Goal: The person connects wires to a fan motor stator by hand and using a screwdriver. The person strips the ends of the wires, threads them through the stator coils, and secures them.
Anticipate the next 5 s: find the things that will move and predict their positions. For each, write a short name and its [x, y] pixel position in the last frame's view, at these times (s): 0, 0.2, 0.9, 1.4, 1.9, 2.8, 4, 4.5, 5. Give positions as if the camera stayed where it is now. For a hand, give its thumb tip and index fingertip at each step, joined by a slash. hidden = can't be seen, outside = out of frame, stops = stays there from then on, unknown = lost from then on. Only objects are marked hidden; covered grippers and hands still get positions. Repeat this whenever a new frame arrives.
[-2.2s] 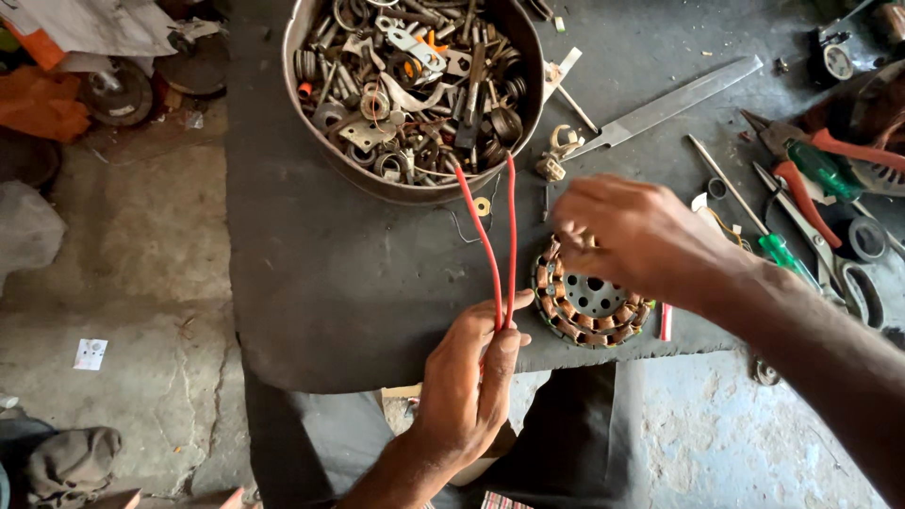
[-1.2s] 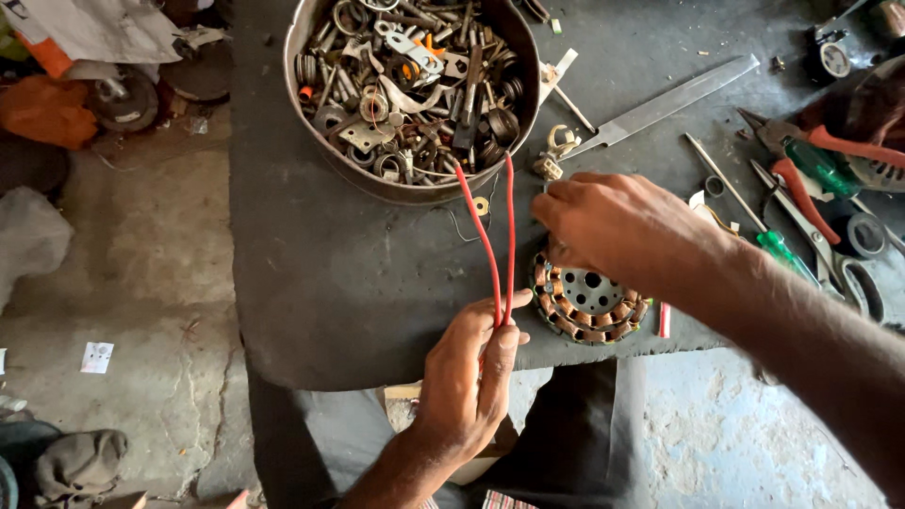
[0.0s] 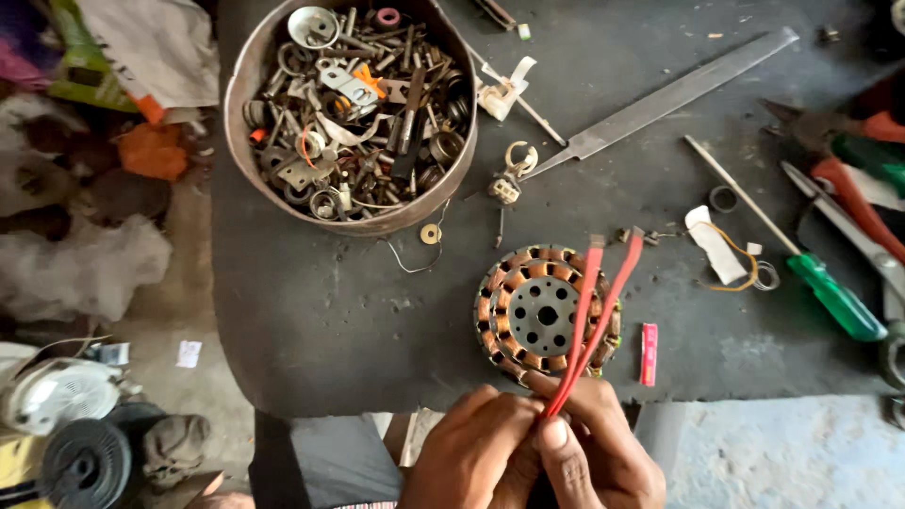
red wire lead: [580, 325] [431, 324] [435, 349] [431, 350] [436, 351] [437, 349] [440, 336] [450, 326] [452, 328]
red wire lead: [605, 318] [657, 302] [527, 352] [527, 338] [534, 334] [536, 322] stops
left hand: [556, 439]/[551, 422] [481, 417]/[490, 382] [383, 409]/[384, 384] [381, 411]/[379, 386] [387, 413]/[388, 385] [390, 409]/[388, 383] [395, 397]/[397, 370] [408, 380]/[409, 352] [411, 384]/[410, 355]
right hand: [557, 423]/[540, 384] [602, 413]/[575, 397] [587, 418]/[589, 403] [585, 406]/[588, 387] [587, 405]/[593, 378] [587, 392]/[594, 369] [583, 393]/[587, 365] stops

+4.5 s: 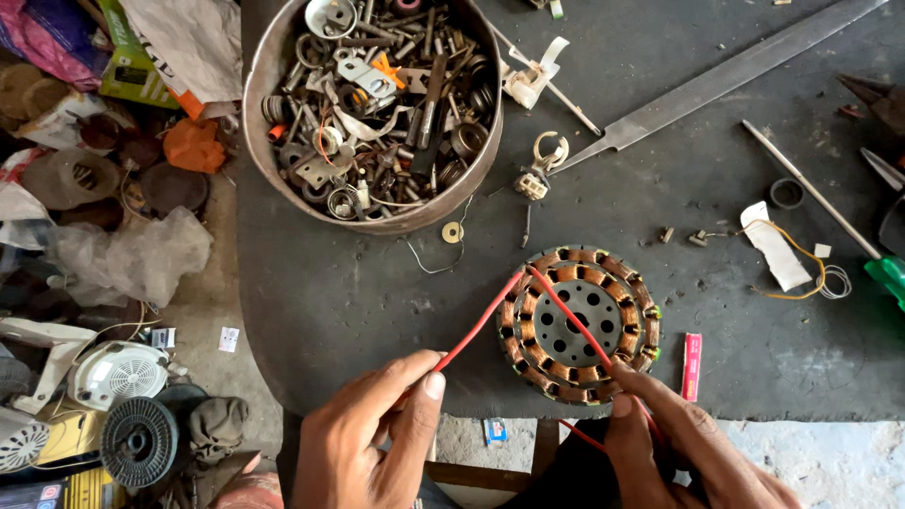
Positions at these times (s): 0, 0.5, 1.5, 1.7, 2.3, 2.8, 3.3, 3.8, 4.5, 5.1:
round fan stator with copper coils: [578, 324] [578, 324] [578, 324] [578, 324] [578, 324] [578, 324] [607, 329] [660, 394] [612, 348] [610, 353]
red wire lead: [478, 325] [481, 328] [476, 326] [477, 321] [473, 324] [640, 420] [806, 492] [840, 484] [804, 467] [772, 451]
red wire lead: [573, 320] [573, 318] [564, 319] [575, 310] [622, 323] [692, 471] outside outside outside [821, 507]
left hand: [431, 382]/[435, 351] [435, 386]/[435, 354] [426, 385]/[424, 351] [426, 380]/[426, 355] [427, 398]/[428, 372] outside [635, 415]/[623, 243] [574, 357]/[666, 338] [575, 381]/[562, 369] [561, 431]/[533, 343]
right hand: [629, 403]/[633, 367] [625, 403]/[631, 368] [614, 404]/[616, 365] [628, 398]/[631, 357] [675, 424]/[691, 393] outside/[614, 499] outside outside outside outside

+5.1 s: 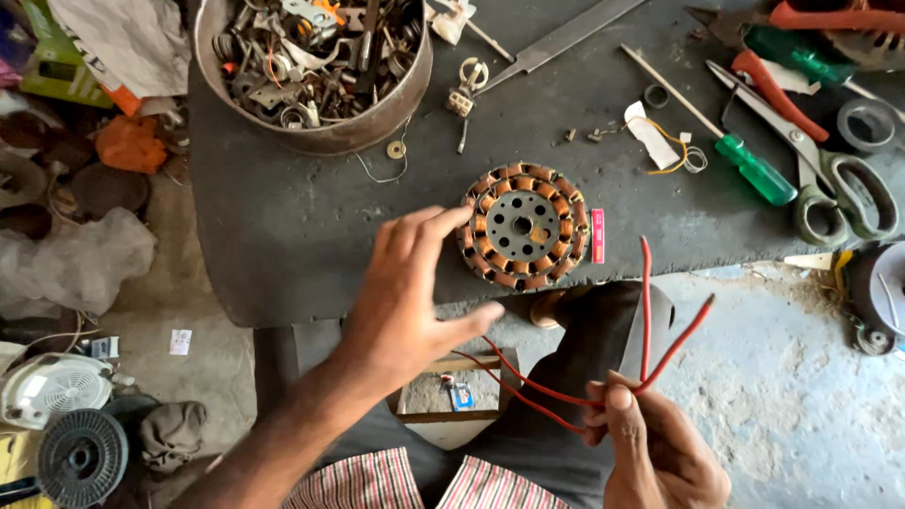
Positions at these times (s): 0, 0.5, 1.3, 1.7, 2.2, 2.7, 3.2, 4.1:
red wire lead: [646, 311] [655, 317] [667, 302] [669, 303] [664, 296] [426, 303] [429, 240] [440, 259]
red wire lead: [679, 344] [687, 351] [698, 334] [699, 336] [692, 330] [545, 302] [575, 279] [581, 345]
left hand: [488, 301]/[464, 226] [549, 290]/[470, 188] [545, 275]/[536, 263] [554, 276]/[545, 270] [551, 318]/[540, 301] [473, 360]/[479, 353] [407, 264]/[404, 249] [413, 280]/[413, 269]
right hand: [624, 391]/[617, 380] [630, 394]/[628, 384] [640, 378]/[636, 368] [643, 379]/[638, 369] [634, 376]/[630, 365] [515, 407]/[518, 370] [604, 351]/[619, 333] [610, 414]/[620, 423]

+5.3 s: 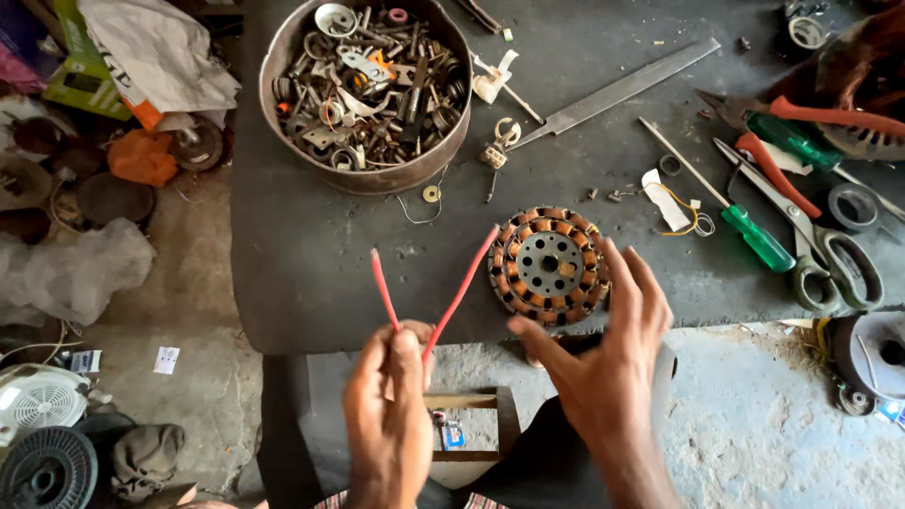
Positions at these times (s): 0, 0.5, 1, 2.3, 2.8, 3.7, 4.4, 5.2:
round fan stator with copper coils: [550, 264] [550, 246] [572, 241] stops
red wire lead: [461, 290] [392, 235] [493, 201] [481, 235] [471, 228] [483, 219] stops
red wire lead: [385, 290] [367, 263] [468, 213] [475, 267] [463, 261] [478, 261] [482, 261] [482, 250]
dark metal tweezer-style wire stripper: [478, 16] [478, 16] [478, 16] [478, 16] [478, 16] [478, 16] [478, 16] [647, 25]
left hand: [399, 337]/[421, 336] [383, 305]/[414, 330] [468, 252]/[495, 232] [511, 301]/[490, 311] [515, 286]/[481, 284] [535, 298]/[492, 266] [541, 299]/[496, 263] [546, 294]/[501, 236]
right hand: [524, 321]/[612, 248] [556, 319]/[540, 167] [594, 297]/[645, 205] outside [734, 234]/[760, 206] [552, 119]/[549, 87] [534, 57]/[529, 38] [686, 129]/[731, 78]

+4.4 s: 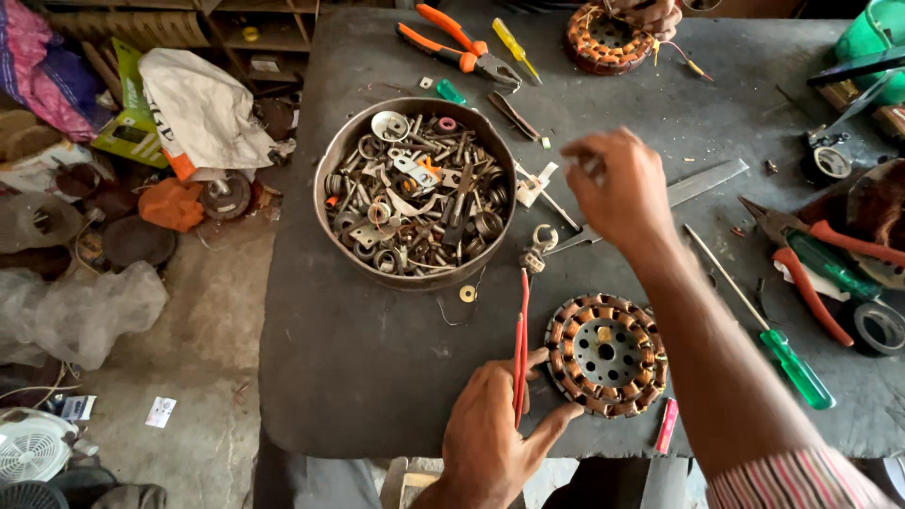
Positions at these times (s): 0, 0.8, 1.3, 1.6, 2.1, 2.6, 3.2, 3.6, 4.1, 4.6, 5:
red wire lead: [525, 325] [524, 324] [554, 325] [561, 325] [545, 318] [570, 328] [569, 321] [568, 317] [566, 320] stops
red wire lead: [518, 368] [518, 357] [541, 350] [549, 354] [536, 340] [559, 354] [559, 349] [558, 345] [556, 352] stops
dark metal tweezer-style wire stripper: [513, 116] [728, 216] [661, 408] [662, 396] [739, 416] [673, 446] [668, 450] [667, 444] [723, 438] [665, 455] [673, 452]
left hand: [576, 413]/[532, 372] [582, 409]/[538, 346] [604, 418]/[563, 356] [614, 417]/[574, 362] [607, 397]/[559, 354] [617, 426]/[564, 341] [618, 418]/[561, 327] [617, 416]/[558, 331] [618, 423]/[556, 329] [617, 423]/[563, 346] [613, 422]/[556, 334]
right hand: [572, 170]/[568, 154] [727, 265]/[770, 222] [642, 421]/[644, 385] [634, 390]/[633, 368] [703, 415]/[718, 383] [654, 412]/[663, 396] [650, 417]/[659, 400] [650, 412]/[656, 395] [728, 449]/[731, 426] [646, 416]/[654, 401] [656, 409]/[661, 399]

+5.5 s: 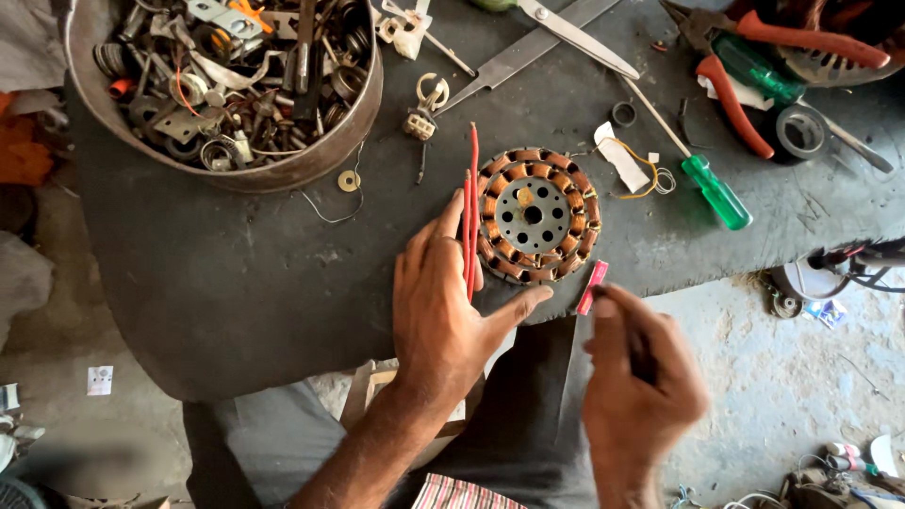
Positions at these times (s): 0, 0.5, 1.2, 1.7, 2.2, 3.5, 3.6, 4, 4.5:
red wire lead: [474, 191] [477, 181] [474, 197] [454, 203] [542, 306] [514, 295] [515, 294] [513, 299] [509, 285]
red wire lead: [467, 230] [470, 221] [467, 231] [442, 244] [522, 347] [602, 286] [601, 286] [597, 290] [604, 276]
dark metal tweezer-style wire stripper: [632, 339] [574, 309] [569, 326] [687, 125] [654, 147] hidden hidden hidden hidden
left hand: [547, 298]/[460, 196] [536, 287]/[468, 214] [533, 290]/[463, 205] [521, 305]/[463, 250] [542, 378]/[534, 398] [493, 316]/[483, 311] [494, 319]/[484, 311] [496, 319]/[483, 313] [483, 294]/[477, 295]
right hand: [610, 306]/[624, 289] [550, 284]/[559, 266] [545, 281]/[554, 263] [709, 143]/[729, 126] [561, 390]/[534, 369] [644, 317]/[637, 301] [642, 316]/[637, 300] [641, 322]/[635, 303] [650, 314]/[641, 298]

